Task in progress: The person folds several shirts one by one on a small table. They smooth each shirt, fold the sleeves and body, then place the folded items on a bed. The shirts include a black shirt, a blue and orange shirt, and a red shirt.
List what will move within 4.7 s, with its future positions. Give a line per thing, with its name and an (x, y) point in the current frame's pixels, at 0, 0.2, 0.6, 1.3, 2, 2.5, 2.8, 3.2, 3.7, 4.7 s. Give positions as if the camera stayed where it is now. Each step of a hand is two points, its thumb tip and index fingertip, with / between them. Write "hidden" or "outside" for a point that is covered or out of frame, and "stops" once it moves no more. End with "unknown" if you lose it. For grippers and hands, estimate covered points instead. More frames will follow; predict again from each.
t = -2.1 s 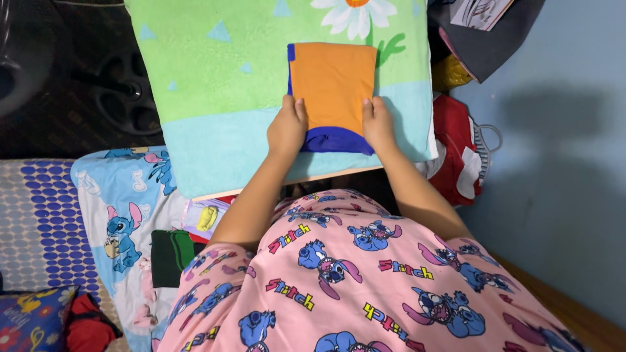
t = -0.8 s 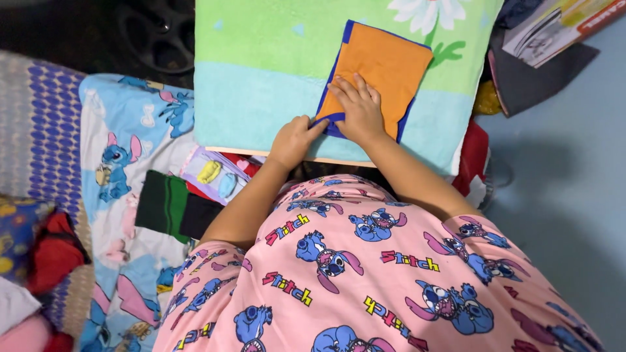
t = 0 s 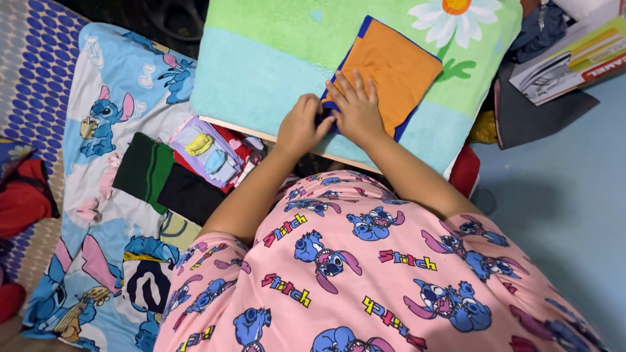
orange and blue shirt: (384, 78) (377, 82) (375, 90) (375, 77) (369, 92) (250, 176) (241, 228) (201, 236) (164, 226) (168, 218)
left hand: (328, 123)/(322, 111) (317, 112)/(323, 98) (306, 114)/(317, 105) (338, 74)/(326, 75) (336, 71)/(327, 84) (230, 161)/(247, 151) (229, 214)/(243, 204) (197, 237)/(208, 234) (158, 239)/(164, 232) (175, 232)/(162, 231)
right hand: (336, 112)/(329, 84) (355, 126)/(349, 98) (391, 150)/(383, 123) (397, 111)/(400, 115) (393, 105)/(396, 111) (296, 129)/(288, 119) (268, 177)/(263, 173) (221, 199)/(219, 196) (180, 198)/(180, 199) (198, 202)/(191, 190)

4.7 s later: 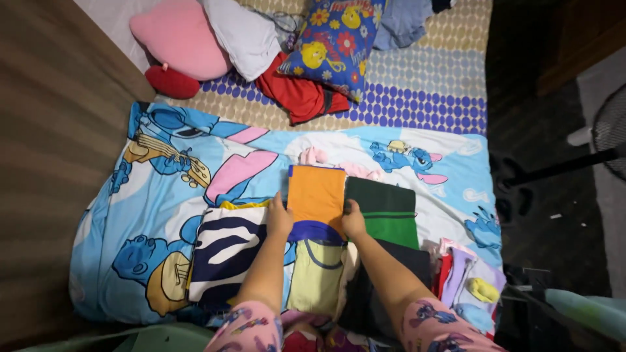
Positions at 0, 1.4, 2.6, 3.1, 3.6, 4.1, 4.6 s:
orange and blue shirt: (317, 201) outside stops
left hand: (293, 204)/(284, 189) outside outside outside outside outside outside
right hand: (342, 209)/(348, 192) outside outside outside outside outside outside

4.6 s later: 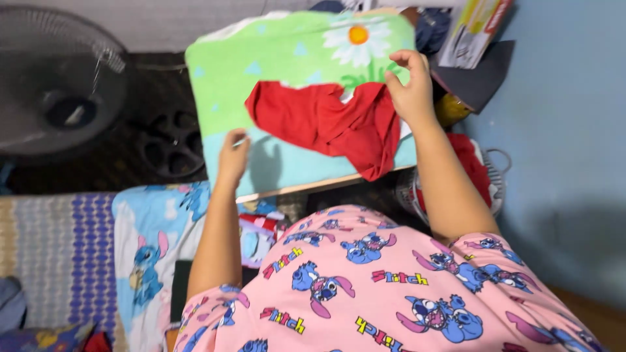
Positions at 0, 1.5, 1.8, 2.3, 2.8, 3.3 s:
red shirt with white trim: (335, 122) (313, 128) (308, 113) (317, 141) (320, 142) (312, 135)
left hand: (249, 139)/(242, 131) (285, 131)/(271, 120) (268, 104)/(262, 96) (282, 116)/(281, 108) (290, 118)/(300, 111) (302, 119)/(304, 108)
right hand: (386, 76)/(394, 58) (337, 67)/(317, 65) (326, 86)/(339, 57) (324, 111)/(326, 99) (331, 106)/(317, 96) (329, 107)/(320, 103)

